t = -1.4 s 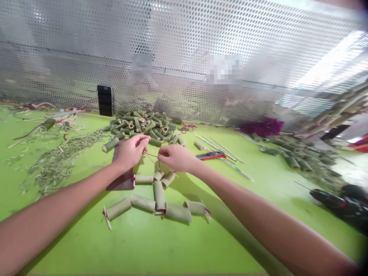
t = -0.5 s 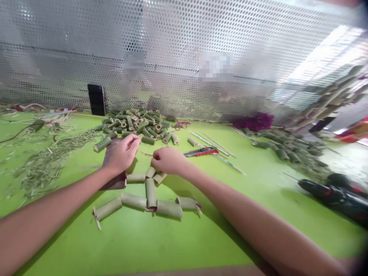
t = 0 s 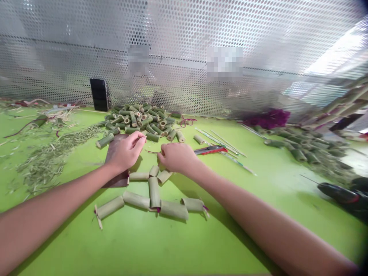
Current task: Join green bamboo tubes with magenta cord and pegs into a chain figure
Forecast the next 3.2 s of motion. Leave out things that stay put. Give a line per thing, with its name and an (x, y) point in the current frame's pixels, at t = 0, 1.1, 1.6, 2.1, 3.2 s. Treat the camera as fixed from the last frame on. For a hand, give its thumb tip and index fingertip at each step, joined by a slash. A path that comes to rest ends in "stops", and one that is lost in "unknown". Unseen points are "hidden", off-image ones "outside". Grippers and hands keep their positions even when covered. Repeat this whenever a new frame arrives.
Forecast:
bamboo tube chain figure strung on magenta cord: (154, 192) (156, 192) (157, 199) (158, 202) (158, 206)
left hand: (144, 139)/(144, 144) (162, 159)/(161, 164) (157, 166)/(159, 165) (159, 167)/(157, 169) (157, 169)/(162, 167)
right hand: (158, 154)/(164, 160) (162, 138)/(163, 133) (159, 146)/(157, 138) (160, 140)/(157, 138) (162, 158)/(163, 162)

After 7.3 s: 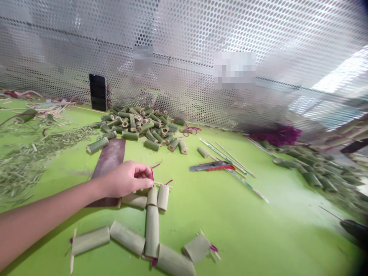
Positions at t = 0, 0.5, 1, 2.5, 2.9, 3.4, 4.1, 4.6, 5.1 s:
small bamboo peg: (156, 183) (155, 183) (156, 184) (157, 184) (158, 184) (160, 187) (160, 182) (159, 181) (156, 174)
left hand: (154, 185)/(150, 186) (155, 184)/(150, 186) (155, 185)/(149, 187) (156, 183)/(155, 184) (157, 183)/(156, 185) (157, 186)/(158, 189) (157, 179)/(154, 184) (158, 180)/(155, 183) (157, 173)/(150, 176)

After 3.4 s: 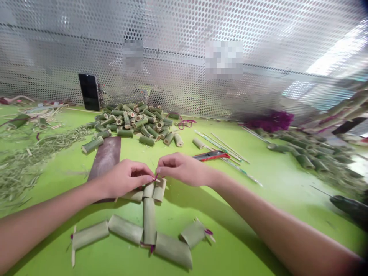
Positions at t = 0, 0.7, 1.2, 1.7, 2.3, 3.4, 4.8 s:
bamboo tube chain figure strung on magenta cord: (149, 221) (149, 220) (149, 218) (148, 217) (146, 209) (144, 229) (140, 217)
small bamboo peg: (156, 180) (156, 175) (155, 174) (152, 168) (146, 166) (124, 183) (121, 176)
left hand: (153, 179)/(155, 182) (152, 172)/(151, 177) (154, 173)/(151, 176) (152, 166)/(146, 171) (151, 164)/(144, 169) (129, 180)/(125, 186) (121, 177)/(120, 177)
right hand: (154, 170)/(163, 177) (154, 163)/(158, 169) (152, 166)/(152, 172) (150, 171)/(152, 181) (146, 170)/(141, 175) (128, 188)/(125, 198) (130, 169)/(127, 172)

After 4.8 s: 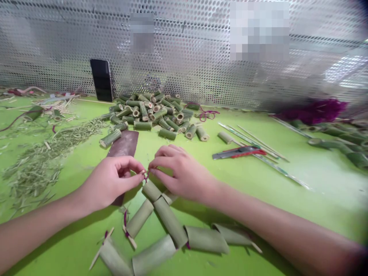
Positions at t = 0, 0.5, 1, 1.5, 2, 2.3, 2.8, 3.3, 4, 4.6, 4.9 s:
bamboo tube chain figure strung on magenta cord: (170, 222) (170, 223) (169, 222) (172, 224) (172, 224) (171, 224) (170, 220) (169, 220) (172, 232) (171, 224) (168, 218)
small bamboo peg: (144, 175) (144, 173) (139, 180) (140, 183) (140, 181) (142, 183) (148, 174) (148, 176) (154, 181) (146, 176) (146, 176)
left hand: (146, 177)/(143, 176) (147, 174)/(144, 173) (145, 176)/(138, 177) (147, 177)/(140, 181) (147, 179)/(141, 181) (143, 177)/(141, 179) (147, 178)/(152, 173) (150, 189)/(153, 174) (159, 182)/(152, 190) (150, 180)/(137, 191) (148, 180)/(136, 190)
right hand: (154, 168)/(149, 170) (147, 180)/(146, 178) (146, 185)/(142, 183) (148, 193)/(150, 204) (147, 193)/(147, 196) (150, 190)/(149, 193) (156, 174)/(154, 177) (167, 156)/(170, 168) (155, 149)/(159, 157) (211, 228)/(199, 223) outside/(176, 258)

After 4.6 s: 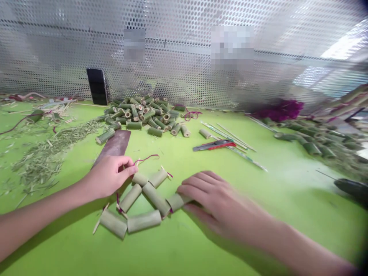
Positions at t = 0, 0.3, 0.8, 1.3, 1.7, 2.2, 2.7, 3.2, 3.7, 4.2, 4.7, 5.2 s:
bamboo tube chain figure strung on magenta cord: (156, 199) (153, 193) (155, 190) (161, 185) (161, 185) (161, 184) (160, 184) (180, 188) stops
small bamboo peg: (136, 164) (137, 164) (135, 166) (136, 164) (135, 165) (136, 165) (135, 165) (137, 162) (136, 161) (138, 165) (141, 170) (143, 175)
left hand: (140, 167)/(129, 177) (138, 167)/(128, 177) (138, 167)/(129, 177) (138, 168)/(128, 177) (138, 168)/(128, 178) (139, 169)/(128, 180) (139, 169)/(127, 181) (139, 170)/(133, 182) (135, 160)/(136, 164) (132, 154)/(131, 163) (131, 156)/(131, 166) (131, 154)/(130, 161)
right hand: (185, 198)/(178, 197) (167, 228)/(157, 217) (138, 241)/(130, 229) (212, 221)/(200, 230) (188, 212)/(193, 202) (216, 212)/(216, 217) (167, 191)/(168, 184) (185, 191)/(188, 194) (151, 163)/(142, 167) (139, 159)/(139, 162) (147, 148)/(144, 152) (145, 171)/(141, 173)

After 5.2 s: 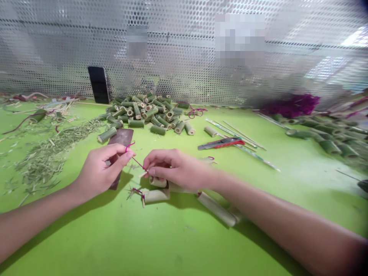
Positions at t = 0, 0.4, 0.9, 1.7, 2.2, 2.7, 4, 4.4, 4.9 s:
small bamboo peg: (145, 174) (147, 171) (147, 169) (150, 164) (149, 166) (148, 165) (148, 169) (146, 167) (147, 170)
left hand: (133, 152)/(132, 160) (135, 153)/(131, 160) (136, 161)/(133, 165) (128, 154)/(127, 167) (152, 167)/(149, 170) (151, 170)/(152, 171) (148, 174)/(148, 176) (147, 172)/(149, 172) (147, 170)/(150, 179)
right hand: (147, 170)/(143, 172) (148, 167)/(144, 164) (148, 165)/(147, 161) (149, 158)/(150, 156) (148, 159)/(149, 159) (148, 173)/(148, 182) (147, 177)/(146, 179) (152, 158)/(153, 167) (147, 152)/(167, 166)

